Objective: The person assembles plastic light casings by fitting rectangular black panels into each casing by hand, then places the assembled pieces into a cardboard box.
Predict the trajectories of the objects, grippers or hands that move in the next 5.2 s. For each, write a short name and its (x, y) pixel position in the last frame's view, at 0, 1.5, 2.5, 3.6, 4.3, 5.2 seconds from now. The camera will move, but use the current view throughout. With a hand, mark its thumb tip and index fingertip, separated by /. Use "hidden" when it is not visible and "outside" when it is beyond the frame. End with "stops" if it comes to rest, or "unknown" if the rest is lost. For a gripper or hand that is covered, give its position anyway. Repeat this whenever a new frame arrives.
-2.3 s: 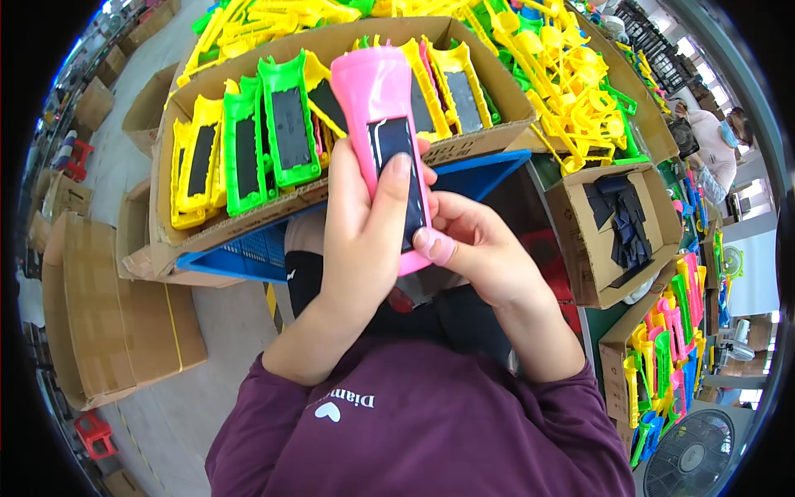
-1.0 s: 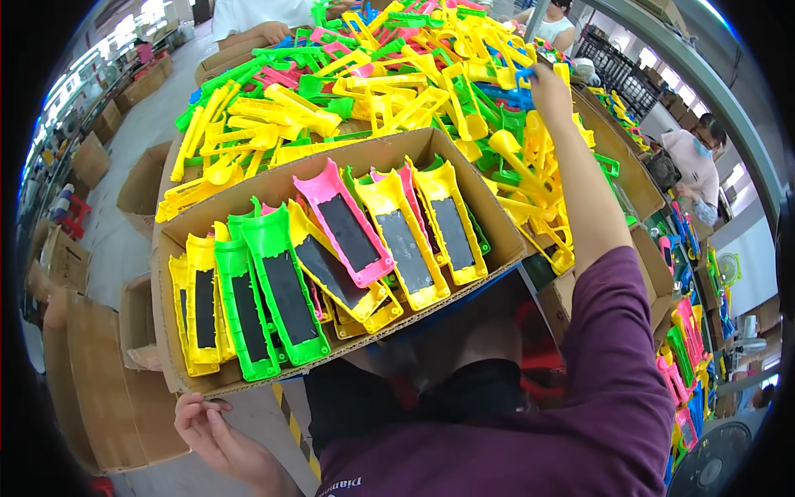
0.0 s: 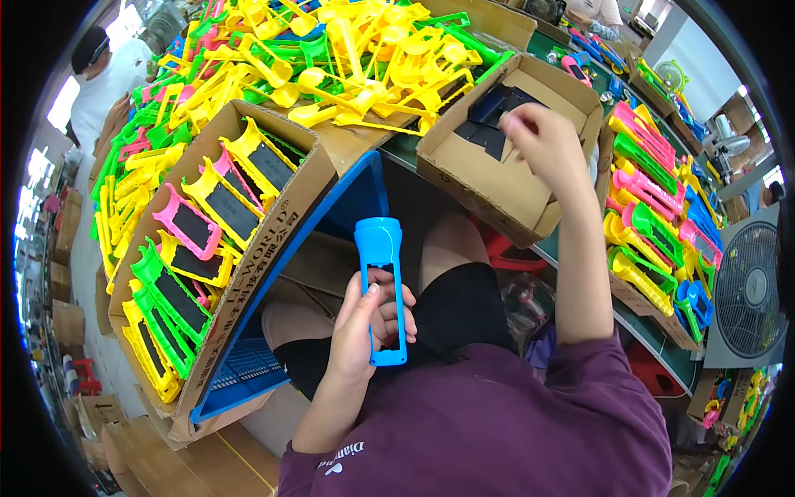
blue light casing: (383, 290) (352, 287) (346, 284) (358, 290) (356, 295) (351, 311)
black rectangular panel: hidden (385, 300) (385, 316) (370, 321) (363, 324) (361, 340)
left hand: (375, 286)/(394, 277) (342, 293)/(364, 285) (326, 276)/(354, 279) (357, 315)/(361, 277) (373, 314)/(348, 284) (365, 328)/(347, 298)
right hand: (504, 140)/(511, 139) (403, 309)/(380, 295) (396, 313)/(390, 279) (377, 303)/(374, 263) (362, 308)/(363, 276) (354, 322)/(346, 298)

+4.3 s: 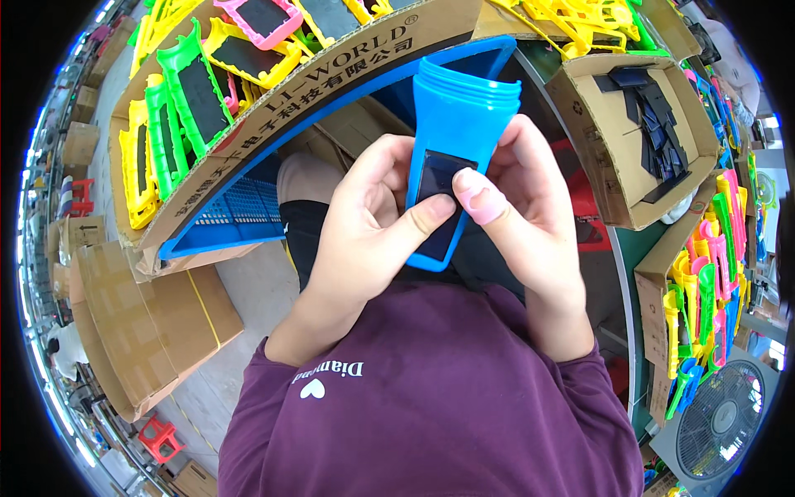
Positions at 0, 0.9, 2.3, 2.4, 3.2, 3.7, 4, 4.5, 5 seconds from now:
blue light casing: (450, 164) (418, 183) (406, 199) (401, 201) (417, 198) (417, 190) (399, 179) (422, 161) (387, 143)
black rectangular panel: (440, 205) (417, 223) (410, 234) (407, 235) (420, 233) (420, 224) (404, 213) (426, 193) (383, 177)
left hand: (459, 199)/(439, 148) (436, 212)/(424, 166) (419, 216)/(406, 175) (418, 220)/(405, 177) (437, 217)/(422, 187) (435, 208)/(421, 172) (421, 195)/(403, 158) (433, 230)/(418, 206) (377, 163)/(404, 146)
right hand: (459, 182)/(471, 146) (432, 197)/(426, 164) (434, 219)/(430, 180) (433, 219)/(430, 177) (427, 205)/(445, 191) (451, 184)/(446, 164) (427, 274)/(419, 235) (430, 246)/(437, 219) (408, 214)/(396, 177)

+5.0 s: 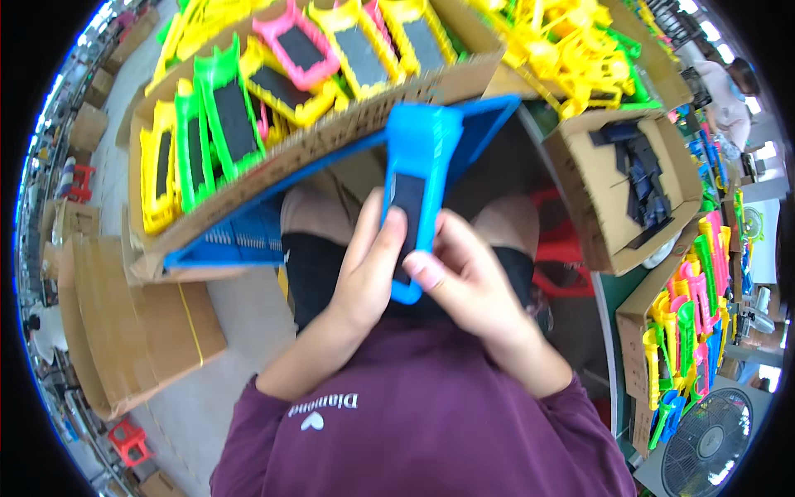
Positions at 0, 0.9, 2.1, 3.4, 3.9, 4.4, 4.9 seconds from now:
blue light casing: (414, 199) (425, 30) stops
black rectangular panel: (405, 226) (425, 36) stops
blue light casing: hidden hidden (400, 178) (454, 230) (461, 225) (463, 229) (433, 205)
black rectangular panel: hidden hidden hidden (468, 255) (465, 252) (459, 255) (438, 225)
left hand: (397, 212)/(418, 198) (262, 265)/(265, 254) (423, 181)/(434, 193) (431, 225)/(449, 244) (452, 241)/(460, 238) (462, 256)/(457, 237) (438, 218)/(433, 210)
right hand: (418, 259)/(410, 225) outside (600, 161)/(602, 151) (473, 253)/(481, 250) (472, 244)/(482, 232) (463, 243)/(475, 228) (450, 250)/(448, 223)

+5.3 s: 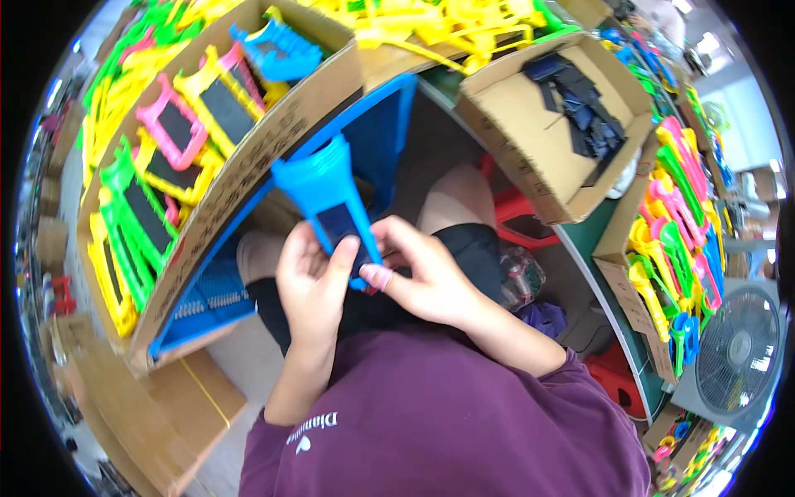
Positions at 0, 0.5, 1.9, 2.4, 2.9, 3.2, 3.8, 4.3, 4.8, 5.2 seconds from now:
blue light casing: (330, 211) (258, 221) (222, 70) stops
black rectangular panel: (343, 239) hidden (222, 72) stops
blue light casing: hidden hidden outside (392, 285) (434, 294) (409, 290) (353, 221) (360, 211) (375, 234) (370, 229)
black rectangular panel: hidden hidden hidden hidden hidden hidden (456, 179) (363, 243) (368, 271) (365, 262)
left hand: (352, 240)/(337, 216) (234, 257)/(280, 188) (229, 332)/(227, 321) (361, 297)/(389, 264) (427, 312)/(438, 308) (401, 307)/(416, 302) (331, 235)/(359, 234) (355, 240)/(366, 226) (378, 264)/(374, 237) (369, 253)/(366, 233)
right hand: (368, 269)/(368, 248) (313, 284)/(334, 249) outside (430, 293)/(411, 265) (537, 100)/(545, 94) (552, 98)/(552, 102) (471, 171)/(452, 171) (382, 253)/(393, 239) (378, 259)/(384, 230) (377, 237)/(375, 213)

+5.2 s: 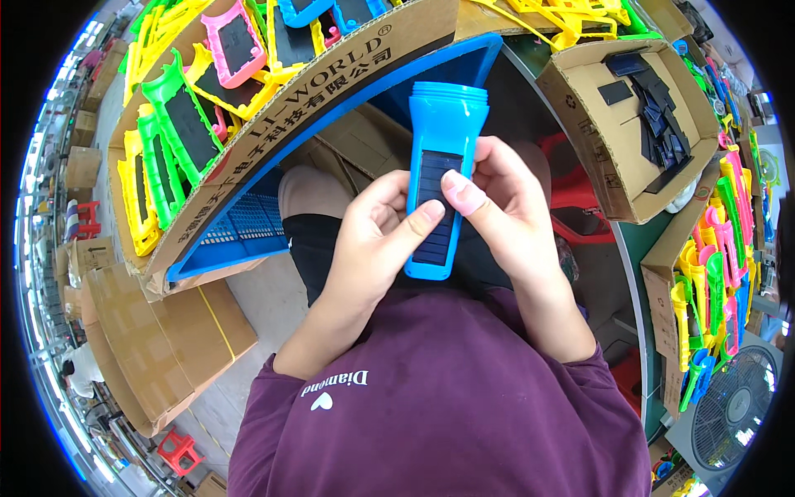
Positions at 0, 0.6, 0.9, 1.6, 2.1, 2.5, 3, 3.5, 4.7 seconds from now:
blue light casing: (441, 178) outside (243, 26) stops
black rectangular panel: (436, 207) (292, 66) (245, 28) stops
green light casing: hidden hidden hidden outside (430, 167) (420, 174) (409, 151) (429, 175) (409, 175)
black rectangular panel: hidden hidden hidden hidden hidden (635, 87) (425, 183) (434, 210) (405, 213)
left hand: (437, 201)/(435, 181) (374, 175)/(379, 139) (347, 202)/(352, 185) (307, 177)/(330, 152) (410, 158)/(432, 164) (388, 171)/(413, 182) (388, 162)/(409, 162) (424, 204)/(424, 170) (406, 206)/(389, 153)
right hand: (453, 184)/(452, 161) (388, 78)/(419, 41) outside outside (617, 70)/(639, 97) (641, 93)/(640, 109) (434, 213)/(443, 198) (433, 203)/(443, 150) (402, 191)/(408, 152)

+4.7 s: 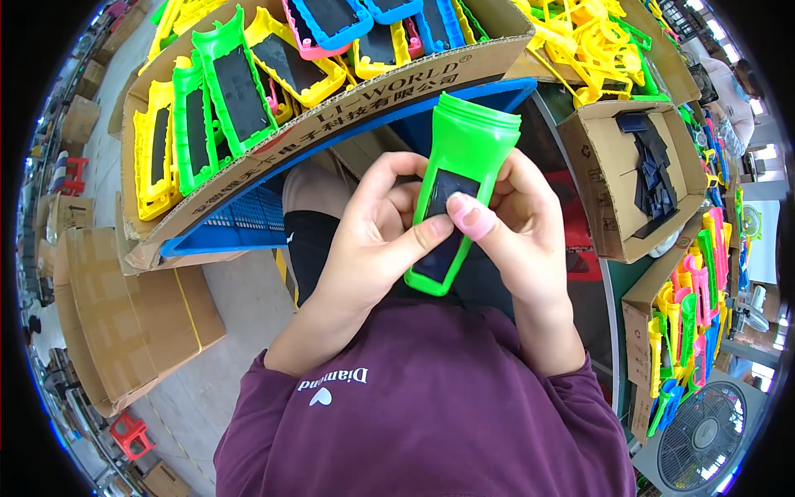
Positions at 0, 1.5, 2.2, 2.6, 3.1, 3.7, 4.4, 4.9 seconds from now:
blue light casing: (328, 15) (328, 15) (328, 15) (323, 7) (203, 80) (269, 8) (269, 57) (269, 57)
black rectangular panel: (329, 14) (329, 14) (329, 14) (330, 12) (244, 111) (258, 86) (268, 70) (268, 70)
green light casing: (453, 193) (484, 252) (427, 167) (219, 69) (184, 79) stops
black rectangular panel: (442, 226) (470, 246) (427, 163) (217, 53) (220, 56) (225, 61) hidden hidden
yellow light casing: hidden hidden hidden hidden hidden hidden outside (425, 194)
left hand: (453, 220)/(438, 169) (436, 243)/(461, 241) (421, 214)/(392, 179) (196, 73)/(182, 79) (129, 45)/outside (199, 87)/(174, 69) (140, 52)/(188, 4) (430, 212)/(428, 173)
right hand: (457, 206)/(464, 172) (486, 193)/(445, 182) (414, 163)/(423, 111) outside (239, 73)/(250, 27) outside outside (461, 284)/(456, 220)

